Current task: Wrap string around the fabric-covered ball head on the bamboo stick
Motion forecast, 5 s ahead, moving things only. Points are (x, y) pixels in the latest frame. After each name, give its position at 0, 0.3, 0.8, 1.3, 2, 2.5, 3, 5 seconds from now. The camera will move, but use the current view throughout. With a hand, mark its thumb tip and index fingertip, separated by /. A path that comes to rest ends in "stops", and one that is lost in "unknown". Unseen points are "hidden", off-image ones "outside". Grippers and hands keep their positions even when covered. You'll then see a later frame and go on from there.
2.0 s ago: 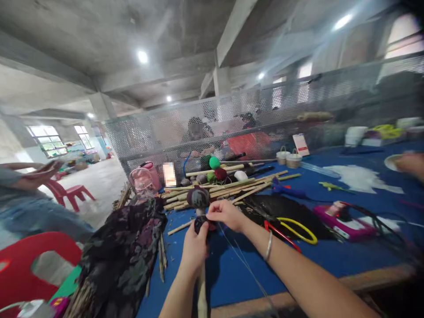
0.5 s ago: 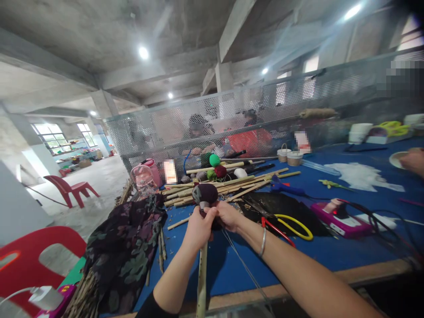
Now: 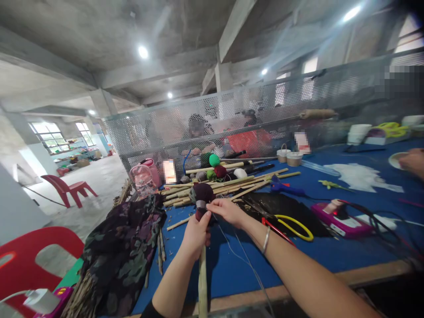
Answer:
bamboo stick with fabric-covered ball head: (202, 237) (200, 248) (201, 249) (204, 245) (200, 249) (198, 256) (200, 241) (203, 215)
thin grey string: (241, 254) (241, 257) (237, 262) (239, 256) (240, 254) (238, 261) (239, 256) (244, 265)
left hand: (212, 210)/(209, 219) (207, 212)/(205, 221) (201, 220)/(207, 231) (212, 203)/(212, 212) (206, 213)/(203, 221) (205, 239)/(210, 234) (209, 204)/(209, 210) (218, 224)/(203, 207)
right hand: (207, 207)/(208, 213) (207, 207)/(212, 210) (207, 217)/(202, 216) (203, 211)/(205, 212) (208, 209)/(213, 211) (207, 219)/(208, 216) (205, 211)/(204, 212) (204, 214)/(205, 216)

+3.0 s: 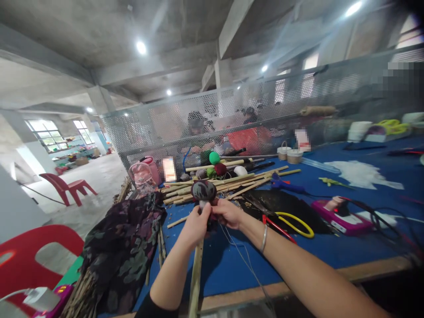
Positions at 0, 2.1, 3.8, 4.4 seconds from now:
bamboo stick with fabric-covered ball head: (200, 238) (203, 213) (202, 241) (196, 247)
thin grey string: (240, 253) (244, 262) (241, 254) (242, 256)
left hand: (209, 202)/(209, 208) (218, 222)/(203, 204) unknown
right hand: (206, 208)/(204, 209) (205, 212)/(205, 214) (204, 213)/(204, 211) (207, 211)/(213, 211)

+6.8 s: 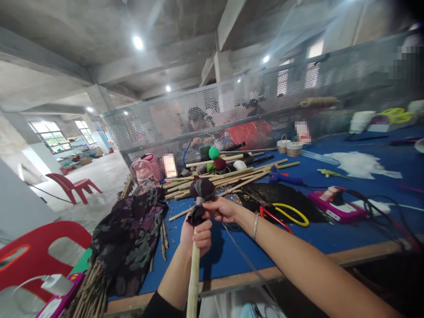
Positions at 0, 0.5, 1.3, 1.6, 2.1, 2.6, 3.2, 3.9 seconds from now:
bamboo stick with fabric-covered ball head: (197, 238) (202, 236) (201, 241) (199, 242) (207, 242) (203, 231) (206, 228) (202, 233)
right hand: (204, 207)/(210, 207) (203, 205)/(206, 204) (211, 204)/(214, 205) (208, 207)/(212, 207) (210, 212)/(205, 213) (201, 206)/(203, 209) (202, 202)/(200, 203) (201, 209)/(206, 210)

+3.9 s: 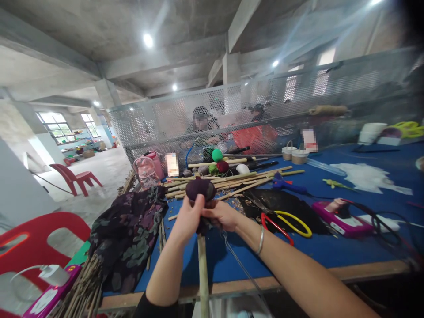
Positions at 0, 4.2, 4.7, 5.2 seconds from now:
bamboo stick with fabric-covered ball head: (201, 237) hidden hidden (185, 256)
thin grey string: (236, 255) (230, 160) (218, 164) (211, 281)
right hand: (202, 212)/(207, 213) (193, 87)/(195, 91) (217, 89)/(216, 105) (203, 259)/(192, 222)

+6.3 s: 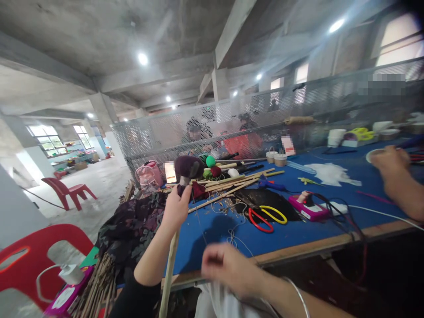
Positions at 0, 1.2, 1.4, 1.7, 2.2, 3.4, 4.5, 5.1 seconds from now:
bamboo stick with fabric-covered ball head: (176, 225) (197, 210) (194, 212) (197, 208) (195, 211) (199, 220) (192, 228) (195, 225)
thin grey string: (222, 238) (227, 228) (226, 226) (224, 222) (225, 225) (229, 235) stops
left hand: (190, 186)/(189, 193) (194, 196)/(198, 214) (188, 200)/(197, 219) (186, 191)/(194, 193) (207, 207)/(206, 208) unknown
right hand: (203, 250)/(201, 252) (205, 201)/(203, 202) (201, 202)/(197, 204) (204, 194)/(204, 199) (202, 193)/(203, 198) (201, 202)/(200, 203) (200, 207)/(203, 206) (198, 203)/(199, 204)

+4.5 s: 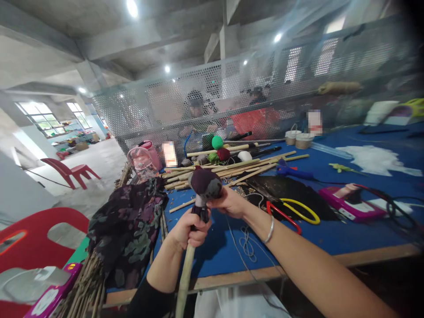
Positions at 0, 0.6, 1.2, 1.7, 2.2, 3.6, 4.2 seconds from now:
bamboo stick with fabric-covered ball head: (195, 231) (199, 228) (206, 236) (203, 235) (204, 237) (206, 236) (199, 238)
left hand: (203, 224)/(205, 216) (198, 182)/(194, 179) (219, 210)/(213, 212) (194, 186)/(202, 187) (218, 214)/(210, 209) (217, 208)/(210, 208) (210, 214)/(202, 220)
right hand: (206, 204)/(210, 201) (204, 199)/(204, 198) (202, 203)/(204, 209) (202, 212)/(206, 211) (202, 214)/(202, 214) unknown

